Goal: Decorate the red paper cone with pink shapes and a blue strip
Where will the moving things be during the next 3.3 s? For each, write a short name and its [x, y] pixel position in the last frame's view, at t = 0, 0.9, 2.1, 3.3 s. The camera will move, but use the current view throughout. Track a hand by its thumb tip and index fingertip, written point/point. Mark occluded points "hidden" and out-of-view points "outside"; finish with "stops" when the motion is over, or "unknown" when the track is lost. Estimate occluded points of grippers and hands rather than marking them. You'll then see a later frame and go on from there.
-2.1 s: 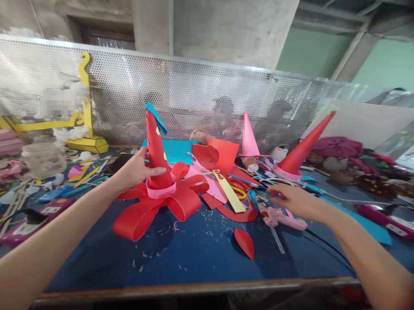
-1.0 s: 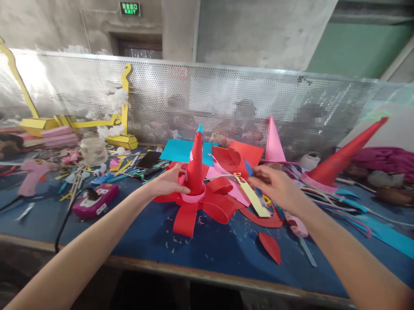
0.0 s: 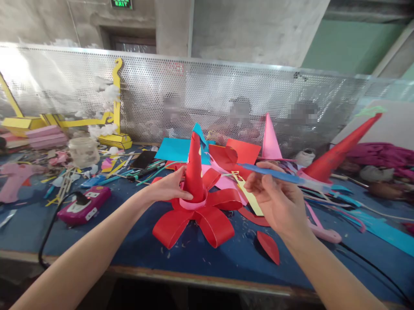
blue pen: [270, 174] [226, 187] [242, 177] [257, 181]
left hand: [195, 198]/[198, 173] [197, 198]/[198, 175] [192, 190]/[196, 164] [201, 190]/[198, 165]
right hand: [263, 176]/[260, 168] [208, 189]/[219, 184] [225, 175]/[236, 174] [238, 176]/[249, 176]

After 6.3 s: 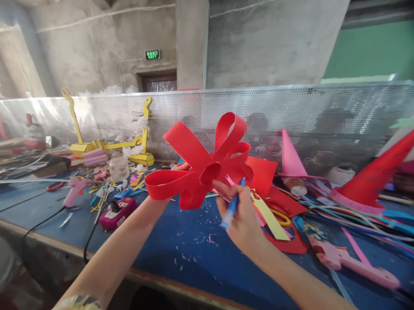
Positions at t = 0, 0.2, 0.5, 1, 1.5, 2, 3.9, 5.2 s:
red paper cone with looped petal base: hidden [210, 168] [206, 169] [201, 186] [210, 190] [214, 179] [213, 177] [210, 193]
blue pen: [233, 205] [216, 205] [226, 201] [273, 194] [225, 185] [238, 169] [242, 162] [221, 177]
right hand: [222, 200]/[229, 199] [214, 202]/[211, 201] [228, 202]/[219, 205] [252, 188]/[264, 186] [209, 187]/[224, 180] [219, 171]/[233, 164] [223, 165]/[236, 157] [207, 181]/[219, 171]

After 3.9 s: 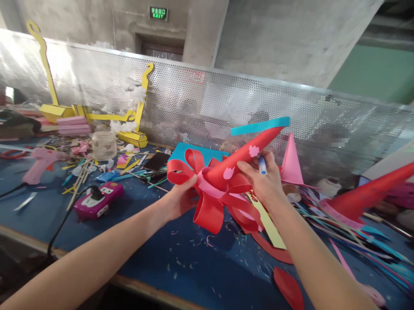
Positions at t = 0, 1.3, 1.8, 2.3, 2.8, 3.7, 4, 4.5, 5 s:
red paper cone with looped petal base: [223, 175] [214, 192] [215, 190] [209, 191] [212, 188] [216, 195] [216, 196] [211, 192] [210, 195]
blue pen: [262, 164] [236, 178] [269, 197] [286, 215] [304, 222] [304, 219] [265, 209] [289, 200] [271, 203]
left hand: [198, 173]/[205, 178] [201, 209]/[204, 216] [205, 208]/[209, 209] [195, 174]/[192, 183] [212, 198]/[218, 173] [221, 205]/[218, 178] [218, 209]/[219, 180] [216, 205]/[215, 180] [214, 205]/[217, 187]
right hand: [238, 163]/[253, 156] [214, 178]/[229, 169] [244, 187]/[256, 185] [263, 203]/[260, 203] [269, 204]/[261, 198] [267, 197]/[260, 202] [241, 199]/[247, 196] [273, 200]/[272, 187] [267, 210]/[258, 196]

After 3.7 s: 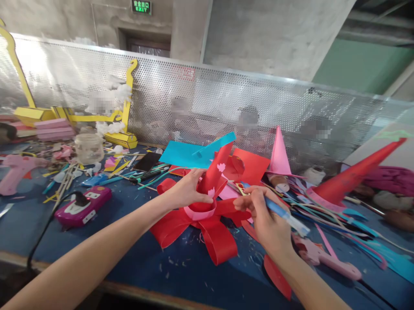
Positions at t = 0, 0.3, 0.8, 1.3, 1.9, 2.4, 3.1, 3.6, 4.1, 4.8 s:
red paper cone with looped petal base: [207, 191] [207, 193] [201, 189] [200, 192] [200, 199] [202, 201] [200, 200] stops
blue pen: [278, 209] [247, 202] [272, 190] [258, 195] [249, 215] stops
pink hot glue gun with patterned nozzle: [322, 257] [322, 257] [322, 257] [322, 257] [322, 257] [304, 237] [277, 206] [233, 221] [227, 219] [229, 222]
left hand: [212, 201]/[208, 175] [209, 205]/[210, 176] [207, 201]/[205, 177] [203, 202]/[206, 183] [202, 208]/[205, 197] [203, 211]/[209, 196] [202, 209]/[210, 194] [203, 207]/[209, 197] [201, 208]/[212, 195] [201, 207]/[215, 193]
right hand: [254, 190]/[247, 195] [229, 193]/[235, 190] [261, 192]/[259, 179] [257, 202]/[248, 189] [273, 209]/[265, 211] unknown

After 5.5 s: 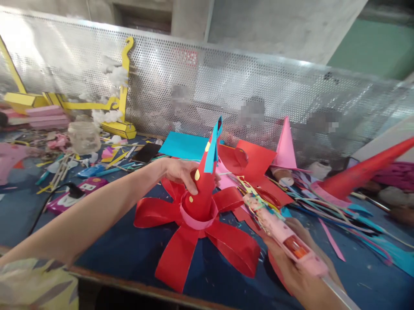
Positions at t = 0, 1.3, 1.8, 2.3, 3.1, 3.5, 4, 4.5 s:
red paper cone with looped petal base: [201, 193] [203, 195] [204, 193] [206, 195] [204, 194] [201, 194] [201, 192] [200, 181]
pink hot glue gun with patterned nozzle: [285, 235] [291, 238] [288, 239] [305, 246] [317, 260] [319, 260] [303, 254] [288, 250]
left hand: [196, 197]/[221, 181] [196, 196]/[223, 180] [196, 195]/[223, 178] [205, 194]/[216, 174] [201, 201]/[214, 176] [212, 198]/[206, 173] [208, 192]/[204, 175] [209, 181]/[204, 167]
right hand: [266, 238]/[266, 223] [273, 239]/[272, 224] [275, 240]/[273, 225] [287, 246]/[280, 228] [293, 255]/[293, 237] [294, 256]/[294, 237] [283, 252]/[282, 233] [276, 248]/[273, 231]

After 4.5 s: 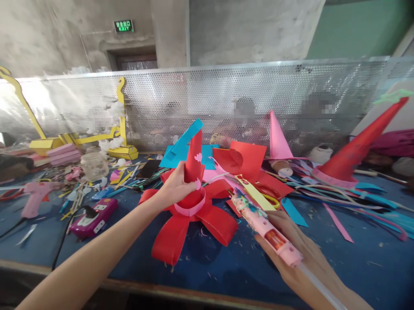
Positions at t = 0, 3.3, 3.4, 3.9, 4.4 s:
red paper cone with looped petal base: [191, 185] [194, 194] stops
blue pen: [247, 203] [247, 203] [247, 203] [249, 188] [254, 183]
pink hot glue gun with patterned nozzle: [267, 230] [307, 222] stops
left hand: [199, 184]/[194, 172] [178, 173]/[178, 175] [177, 173]/[177, 176] [176, 171]/[173, 179] [180, 175]/[178, 181]
right hand: [265, 233]/[258, 217] [314, 210]/[299, 208] [288, 201]/[283, 205] [257, 194]/[252, 187] [255, 192]/[255, 189]

